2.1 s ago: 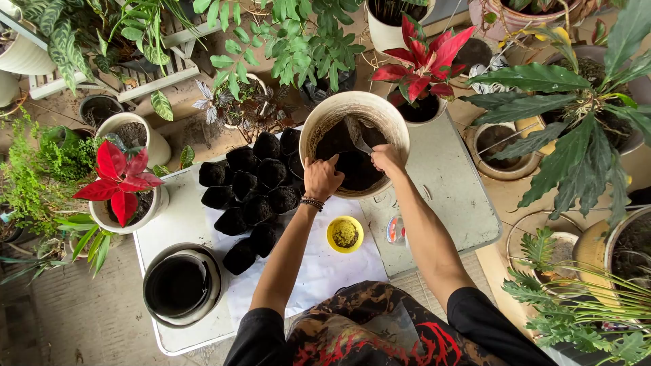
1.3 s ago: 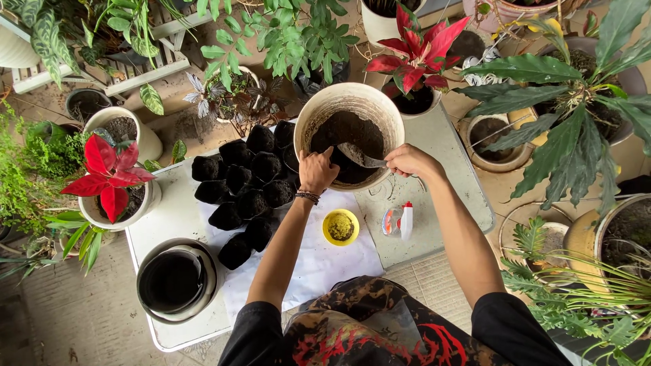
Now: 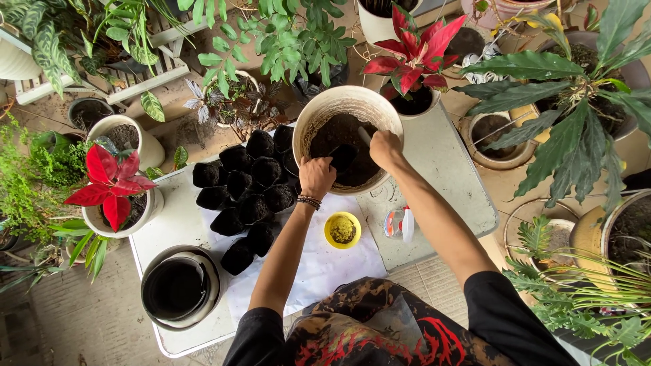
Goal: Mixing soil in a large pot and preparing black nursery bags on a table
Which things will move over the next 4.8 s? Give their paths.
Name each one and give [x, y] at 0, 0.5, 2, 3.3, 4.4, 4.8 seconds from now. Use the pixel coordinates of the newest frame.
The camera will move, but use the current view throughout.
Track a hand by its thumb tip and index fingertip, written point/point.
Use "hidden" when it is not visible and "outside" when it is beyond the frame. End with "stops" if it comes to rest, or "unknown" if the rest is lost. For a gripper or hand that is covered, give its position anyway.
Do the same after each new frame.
metal garden trowel: [365, 136] [357, 156] [349, 133] [367, 151] [364, 141] [364, 147]
right hand: [378, 143]/[378, 149] [365, 165]/[367, 166] [375, 150]/[373, 145] [389, 150]/[394, 150] [381, 140]/[382, 145] [380, 149]/[384, 158]

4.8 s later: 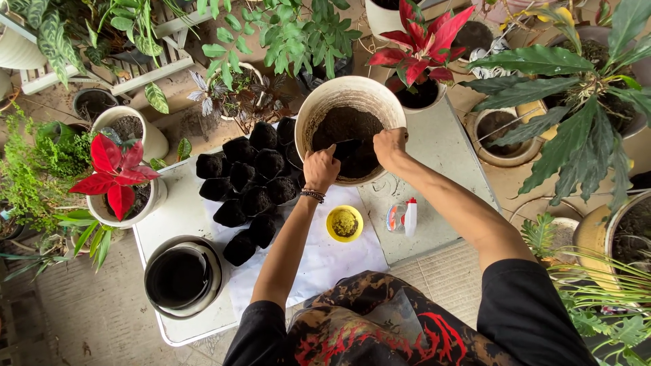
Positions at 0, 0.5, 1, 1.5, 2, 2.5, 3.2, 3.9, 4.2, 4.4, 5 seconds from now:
metal garden trowel: [368, 141] [372, 126] [366, 125] [360, 125] [354, 124] [360, 130] [353, 154] [364, 125] [363, 134] [361, 137] [354, 147]
left hand: [333, 160]/[335, 145] [336, 164]/[339, 150] [337, 164]/[344, 155] [337, 163]/[342, 156] stops
right hand: [384, 144]/[388, 153] [389, 131]/[389, 134] [373, 157]/[375, 161] [368, 156]/[371, 156] [370, 141]/[370, 137] [389, 147]/[389, 141] [368, 152]/[372, 156] [382, 132]/[381, 137] [374, 144]/[376, 148] [374, 152]/[373, 155] [368, 153]/[367, 154]

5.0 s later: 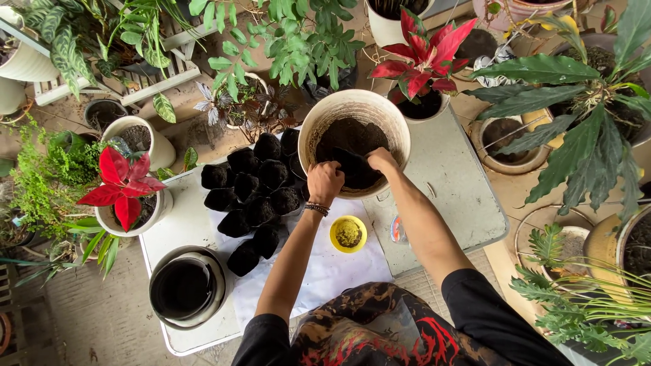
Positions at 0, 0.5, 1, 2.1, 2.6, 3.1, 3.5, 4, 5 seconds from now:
metal garden trowel: [356, 156] [352, 134] [359, 141] [376, 138] [370, 130] [362, 134] [356, 136] [350, 139] [362, 158]
right hand: [370, 161]/[368, 163] [370, 147]/[369, 140] [390, 150]/[386, 146] [398, 146]/[401, 148] [386, 142]/[386, 143] [377, 154]/[377, 150] [378, 159]/[377, 162] [371, 149]/[368, 146] [391, 155]/[390, 158]

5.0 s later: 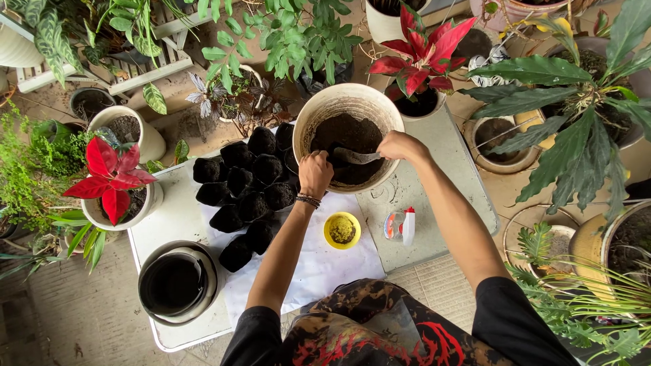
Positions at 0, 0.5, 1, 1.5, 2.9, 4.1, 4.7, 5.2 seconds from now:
metal garden trowel: [355, 157] [350, 155] [350, 150] [365, 140] [344, 136] [355, 165] [355, 165] [357, 157]
right hand: [384, 154]/[383, 157] [364, 147]/[365, 151] [365, 145]/[372, 143] [387, 143]/[393, 145] [363, 149]/[362, 144] [371, 160]/[373, 165] stops

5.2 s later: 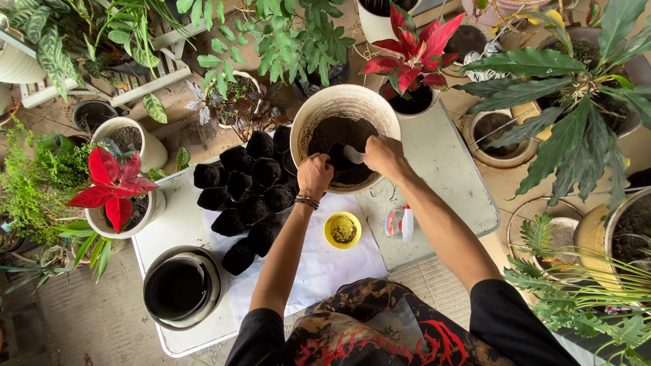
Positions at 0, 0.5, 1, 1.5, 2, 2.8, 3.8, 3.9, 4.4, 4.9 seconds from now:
metal garden trowel: [354, 155] [353, 126] [351, 143] [342, 142] [340, 126] [349, 162] [374, 142] stops
left hand: [327, 166]/[329, 161] [327, 168]/[331, 163] [326, 166]/[331, 161] [326, 166]/[332, 162] [327, 166]/[332, 161] [327, 166]/[329, 161] [339, 149]/[344, 150] [341, 146]/[345, 148] [335, 137]/[341, 137] [332, 152]/[332, 146]
right hand: [370, 160]/[374, 161] [371, 134]/[369, 137] [364, 146]/[362, 148] [365, 148]/[360, 145] [366, 135]/[364, 129] [369, 150]/[370, 151] [395, 155]/[396, 160] [395, 158]/[395, 160] [396, 157]/[392, 161] [392, 159]/[393, 158]

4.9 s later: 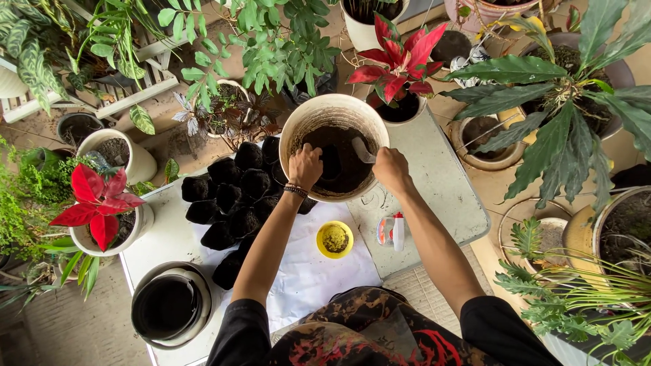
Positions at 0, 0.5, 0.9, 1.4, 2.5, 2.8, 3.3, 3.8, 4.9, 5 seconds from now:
metal garden trowel: [363, 151] [354, 149] [348, 153] [342, 156] [337, 137] [340, 133] [346, 164] [343, 162] hidden hidden
left hand: [319, 162]/[320, 156] [314, 169]/[316, 165] [315, 168]/[319, 162] [315, 173]/[318, 170] [317, 171]/[319, 169] [316, 171]/[320, 169] [316, 171]/[315, 166] [317, 171]/[314, 162] [319, 176]/[316, 175] [318, 175]/[316, 175]
right hand: [379, 169]/[380, 167] [351, 173]/[354, 172] [355, 174]/[356, 172] [353, 169]/[358, 171] [357, 156]/[352, 156] [362, 151]/[361, 145] [374, 168]/[370, 173] [362, 161]/[367, 168] [354, 159]/[357, 162] [357, 162]/[358, 162]

